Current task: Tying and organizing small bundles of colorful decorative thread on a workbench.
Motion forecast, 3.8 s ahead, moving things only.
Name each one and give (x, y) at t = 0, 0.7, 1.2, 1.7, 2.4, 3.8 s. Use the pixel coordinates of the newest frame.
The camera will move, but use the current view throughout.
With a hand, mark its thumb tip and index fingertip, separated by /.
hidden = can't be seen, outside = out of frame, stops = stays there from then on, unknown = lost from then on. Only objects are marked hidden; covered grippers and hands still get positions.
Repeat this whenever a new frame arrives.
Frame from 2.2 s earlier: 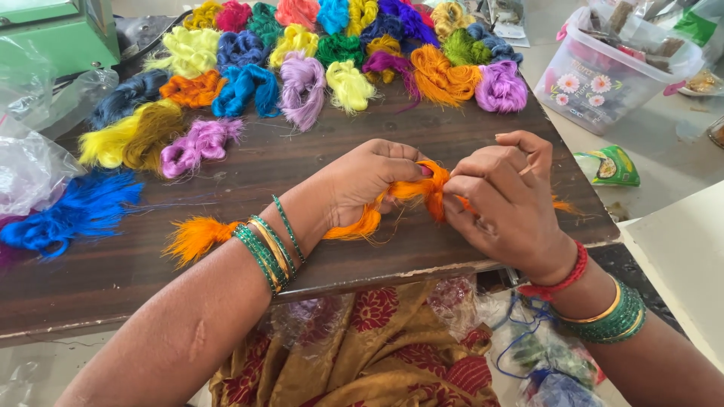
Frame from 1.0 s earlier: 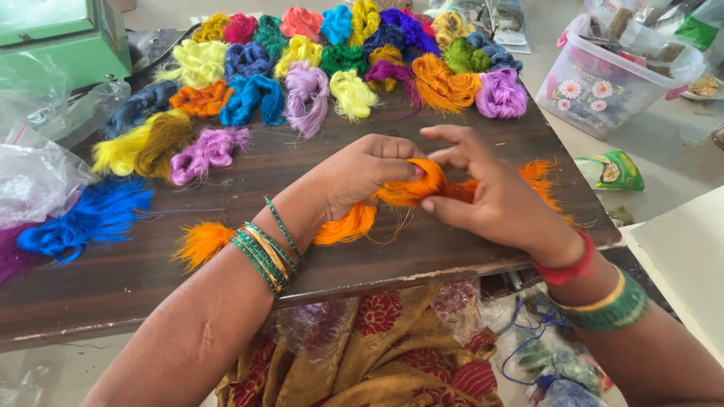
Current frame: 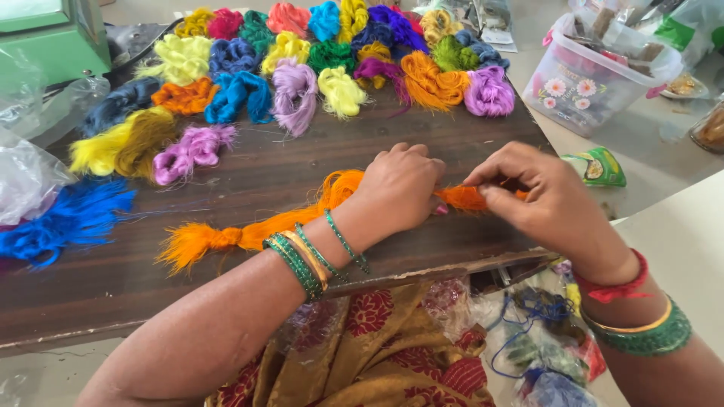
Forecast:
long knotted orange thread bundle: (343, 187) (369, 227) (371, 228) (370, 230) (377, 228) (368, 222)
left hand: (434, 204)/(431, 182) (447, 192)/(455, 154) (442, 193)/(455, 152) (442, 194)/(456, 152) (446, 197)/(460, 156) (420, 178)/(450, 149)
right hand: (492, 189)/(476, 181) (477, 201)/(473, 192) (470, 192)/(462, 185) (465, 188)/(467, 181) (519, 184)/(514, 166) (451, 200)/(456, 190)

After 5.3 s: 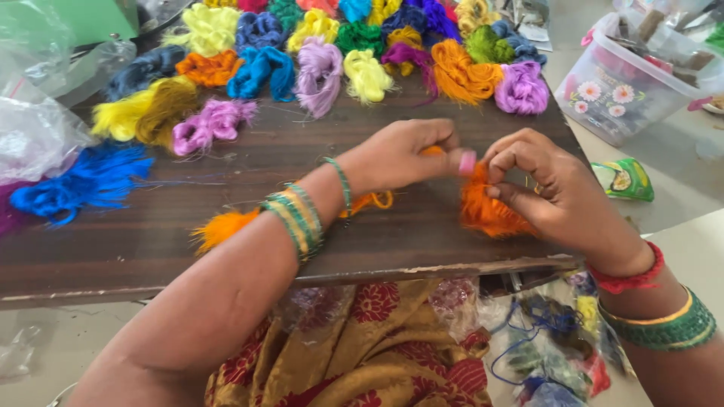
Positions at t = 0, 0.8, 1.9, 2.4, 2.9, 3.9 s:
long knotted orange thread bundle: (373, 201) (361, 189) (407, 197) (455, 176) (417, 194) (414, 192)
left hand: (462, 175)/(448, 154) (435, 152)/(440, 141) (451, 161)/(452, 148) (450, 168)/(452, 161) (464, 171)/(468, 134) (454, 147)/(454, 140)
right hand: (498, 189)/(501, 181) (479, 163)/(470, 150) (495, 168)/(499, 164) (483, 163)/(480, 156) (509, 155)/(505, 149) (484, 175)/(481, 172)

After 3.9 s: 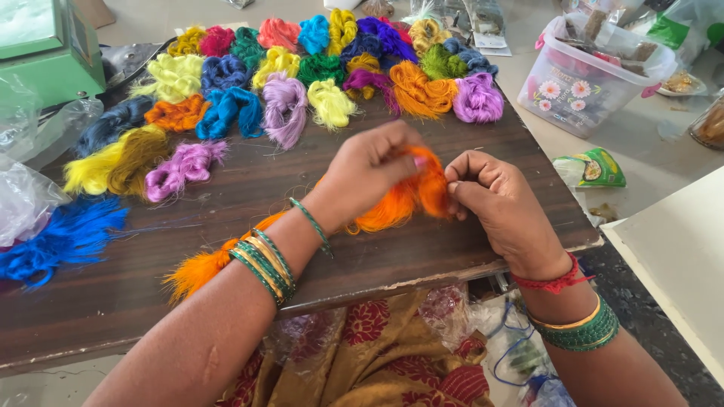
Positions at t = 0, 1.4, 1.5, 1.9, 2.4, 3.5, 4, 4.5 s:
long knotted orange thread bundle: (387, 211) (380, 218) (384, 221) (373, 217) (375, 221) (380, 215) (380, 215) (388, 211)
left hand: (420, 164)/(419, 157) (433, 171)/(427, 144) (434, 180)/(431, 148) (418, 151)/(411, 152) (433, 162)/(422, 163) (431, 168)/(444, 149) (299, 168)/(302, 142) (273, 257)/(260, 229)
right hand: (451, 187)/(448, 184) (468, 177)/(463, 170) (468, 176)/(463, 173) (466, 176)/(462, 174) (454, 179)/(455, 158) (486, 191)/(472, 139) (547, 177)/(522, 166) (431, 195)/(393, 152)

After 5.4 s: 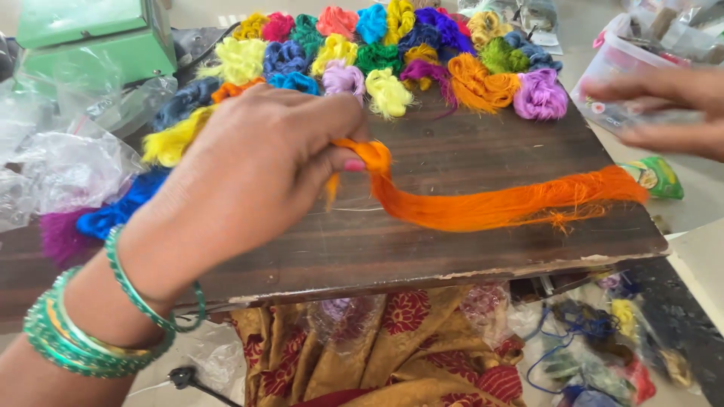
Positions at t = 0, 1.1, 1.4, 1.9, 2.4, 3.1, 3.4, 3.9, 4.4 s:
long knotted orange thread bundle: (475, 211) (439, 204) (378, 186) (443, 207) (408, 213) (443, 218) (421, 218) (424, 169) (436, 207)
left hand: (335, 150)/(346, 138) (301, 236)/(297, 231) (277, 217)/(274, 211) (281, 218)/(277, 217) (272, 220)/(269, 213) (268, 219)/(263, 213) (268, 219)/(262, 210) (252, 216)/(247, 213) (268, 219)/(264, 212)
right hand: (668, 118)/(632, 68) (405, 218)/(384, 142) (396, 178)/(368, 166) (636, 143)/(632, 111) (318, 212)/(279, 177) (667, 132)/(638, 113) (402, 184)/(364, 131) (535, 159)/(512, 155) (494, 161)/(478, 119)

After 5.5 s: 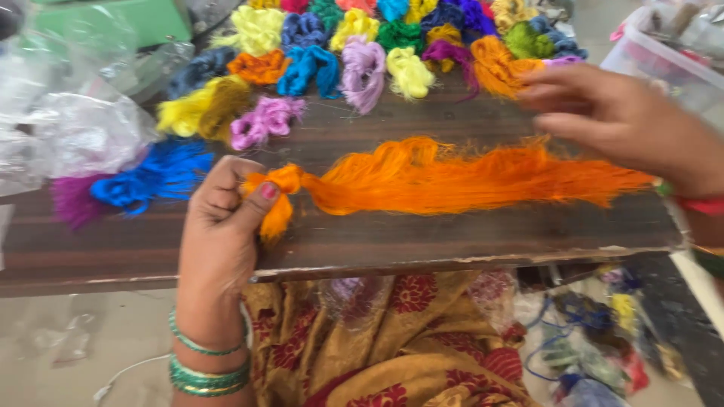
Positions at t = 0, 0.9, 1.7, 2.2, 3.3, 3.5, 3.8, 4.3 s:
long knotted orange thread bundle: (452, 181) (453, 206) (476, 194) (495, 199) (438, 201) (454, 161) (485, 205) (488, 191)
left hand: (273, 190)/(265, 176) (288, 199)/(283, 198) (314, 205)/(307, 195) (340, 222)/(331, 217) (317, 201)/(313, 197) (314, 202)/(310, 200) (339, 216)/(335, 215) (349, 220)/(343, 216)
right hand: (553, 128)/(538, 87) (674, 123)/(653, 110) (354, 192)/(350, 185) (644, 164)/(638, 146) (341, 202)/(313, 169) (494, 168)/(474, 150) (649, 182)/(620, 157) (639, 156)/(624, 149)

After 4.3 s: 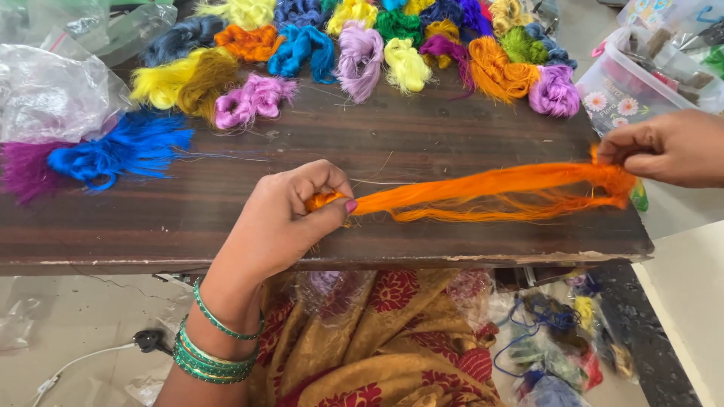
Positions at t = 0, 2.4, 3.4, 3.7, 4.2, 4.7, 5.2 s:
long knotted orange thread bundle: (481, 189) (485, 188) (483, 200) (438, 200) (464, 149) (480, 184) (447, 146)
left hand: (348, 208)/(343, 204) (328, 180)/(320, 172) (311, 166)/(314, 163) (317, 165)/(319, 155) (314, 163)/(311, 160) (320, 169)/(323, 166) (323, 169)/(322, 170)
right hand: (619, 165)/(605, 158) (599, 155)/(588, 131) (646, 163)/(630, 155) (422, 169)/(412, 129) (565, 147)/(551, 124) (554, 141)/(537, 108) (466, 162)/(458, 149)

